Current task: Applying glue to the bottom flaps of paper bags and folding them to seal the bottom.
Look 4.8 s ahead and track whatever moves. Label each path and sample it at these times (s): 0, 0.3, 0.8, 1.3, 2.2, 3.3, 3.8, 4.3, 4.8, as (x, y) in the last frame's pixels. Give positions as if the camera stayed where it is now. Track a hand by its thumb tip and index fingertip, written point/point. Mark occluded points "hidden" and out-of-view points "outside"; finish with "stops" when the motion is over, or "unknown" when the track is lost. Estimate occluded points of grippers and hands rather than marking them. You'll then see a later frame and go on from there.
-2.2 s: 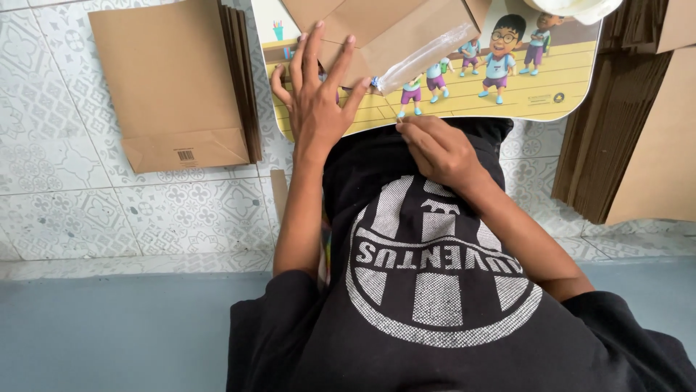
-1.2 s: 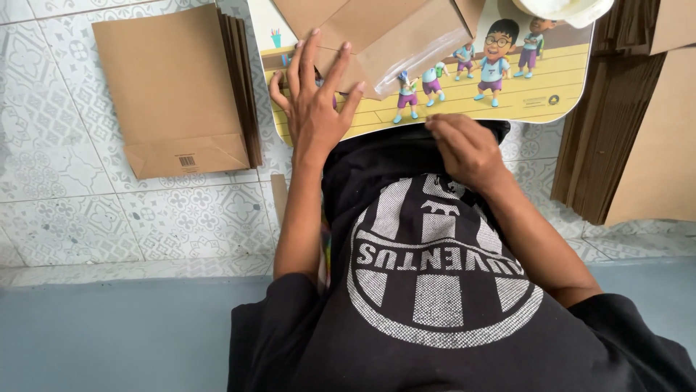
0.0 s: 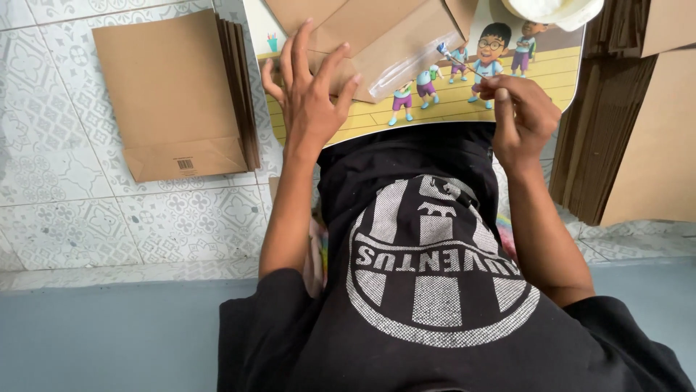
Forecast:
brown paper bag with glued flaps: (364, 33) (365, 28) (348, 29) (330, 45) (343, 59) (339, 54) stops
thin glue brush with blue tip: (468, 66) (546, 40) outside outside (464, 71) (461, 89) (464, 74) (446, 88) (453, 80)
left hand: (359, 77)/(349, 46) (403, 18)/outside (379, 59)/(400, 39) (388, 95)/(406, 77) (389, 99)/(410, 79) (387, 96)/(386, 76) stops
right hand: (500, 87)/(492, 81) (593, 64)/(580, 54) (637, 3)/outside (646, 25)/(634, 12) (504, 77)/(499, 78) (501, 82)/(496, 83) (502, 78)/(496, 78) (487, 90)/(480, 90) (494, 85)/(485, 83)

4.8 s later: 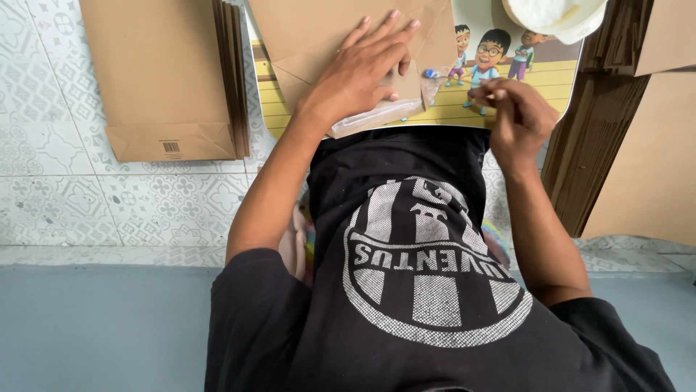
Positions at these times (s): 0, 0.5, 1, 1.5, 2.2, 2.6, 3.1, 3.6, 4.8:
thin glue brush with blue tip: (458, 82) (472, 82) (452, 102) (563, 19) (454, 100) (469, 78) (479, 73) (479, 71) (475, 79)
right hand: (497, 89)/(490, 87) (512, 90)/(503, 88) (486, 111)/(482, 111) (593, 43)/(587, 35) (490, 107)/(485, 107) (505, 87)/(499, 87) (531, 79)/(520, 76) (521, 83)/(513, 81) (520, 88)/(513, 85)

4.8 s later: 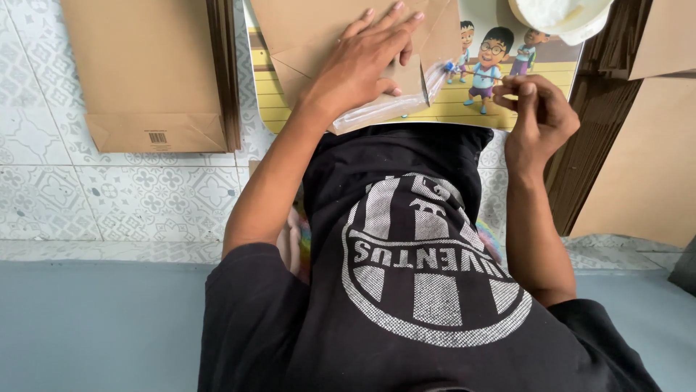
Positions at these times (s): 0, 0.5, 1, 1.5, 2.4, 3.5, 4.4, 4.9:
brown paper bag with glued flaps: (348, 36) (349, 35) (349, 35) (347, 37) (347, 32) (310, 44) (284, 48) (286, 57)
thin glue brush with blue tip: (478, 74) (489, 70) (486, 70) (463, 101) (443, 120) (519, 51) (594, 32) (564, 51)
left hand: (393, 90)/(392, 64) (395, 90)/(392, 63) (394, 90)/(392, 64) (393, 88)/(413, 37) (399, 85)/(409, 40) (388, 42)/(401, 8) (383, 80)/(370, 39) (393, 98)/(383, 53)
right hand: (524, 85)/(517, 81) (539, 81)/(530, 77) (530, 80)/(522, 77) (505, 109)/(498, 109) (488, 128)/(483, 124) (569, 73)/(558, 72) (662, 39)/(652, 37) (622, 78)/(615, 70)

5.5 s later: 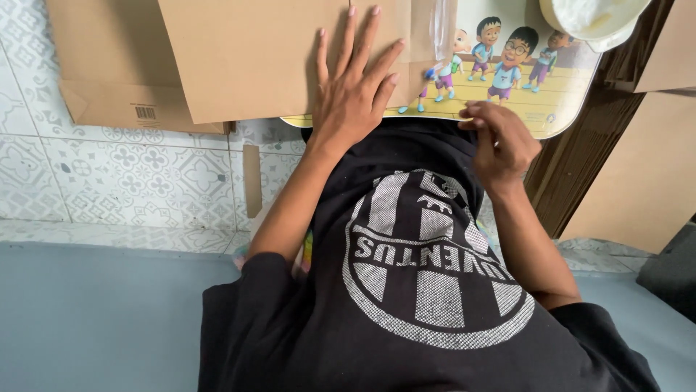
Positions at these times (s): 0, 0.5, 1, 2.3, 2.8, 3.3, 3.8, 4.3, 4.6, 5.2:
brown paper bag with glued flaps: (304, 46) (304, 46) (307, 41) (306, 35) (307, 34) (309, 32) (307, 32) (308, 29) (314, 26) (360, 6)
thin glue brush with blue tip: (452, 94) (439, 104) (444, 97) (456, 83) (460, 107) (478, 78) (476, 62) outside outside (651, 23)
left hand: (396, 75)/(404, 38) (396, 75)/(403, 33) (395, 76)/(404, 35) (397, 76)/(404, 37) (397, 76)/(404, 38) (398, 77)/(405, 38) (397, 77)/(405, 39) (399, 78)/(407, 39) (398, 81)/(410, 47) (384, 51)/(400, 7)
right hand: (479, 112)/(474, 110) (477, 117)/(471, 114) (472, 115)/(468, 112) (473, 107)/(471, 104) (477, 124)/(476, 121) (495, 95)/(493, 95) (495, 77)/(492, 74) outside outside (667, 34)/(692, 10)

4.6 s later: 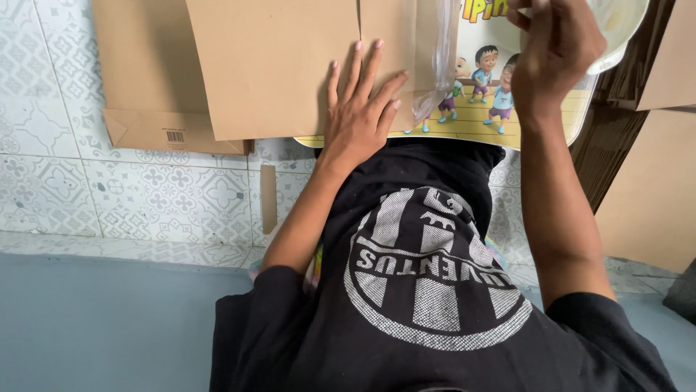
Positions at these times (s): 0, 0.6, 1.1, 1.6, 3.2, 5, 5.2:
brown paper bag with glued flaps: (318, 57) (358, 37) (383, 43) (403, 50) (417, 48) (407, 62) (403, 63)
thin glue brush with blue tip: (514, 16) (618, 40) (620, 49) stops
left hand: (397, 101)/(406, 71) (382, 75)/(394, 36) (381, 70)/(412, 44) (346, 139)/(361, 57) (365, 45)/(352, 9) (349, 45)/(361, 23) (366, 67)/(354, 36)
right hand: outside (651, 48)/(669, 26) (552, 84)/(590, 58) (459, 134)/(454, 55) (392, 28)/(390, 20) unknown

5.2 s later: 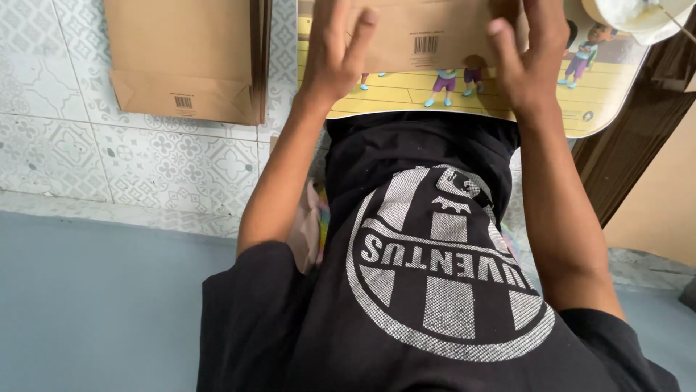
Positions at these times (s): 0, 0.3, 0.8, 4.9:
brown paper bag with glued flaps: (426, 24) (426, 25) (423, 26) (226, 339)
flat brown paper bag: (661, 201) (661, 201) (661, 201) outside
left hand: (384, 27)/outside (357, 65)/(359, 35) (353, 66)/(356, 45) outside
right hand: (488, 27)/outside (486, 64)/(502, 26) (491, 58)/(497, 37) outside

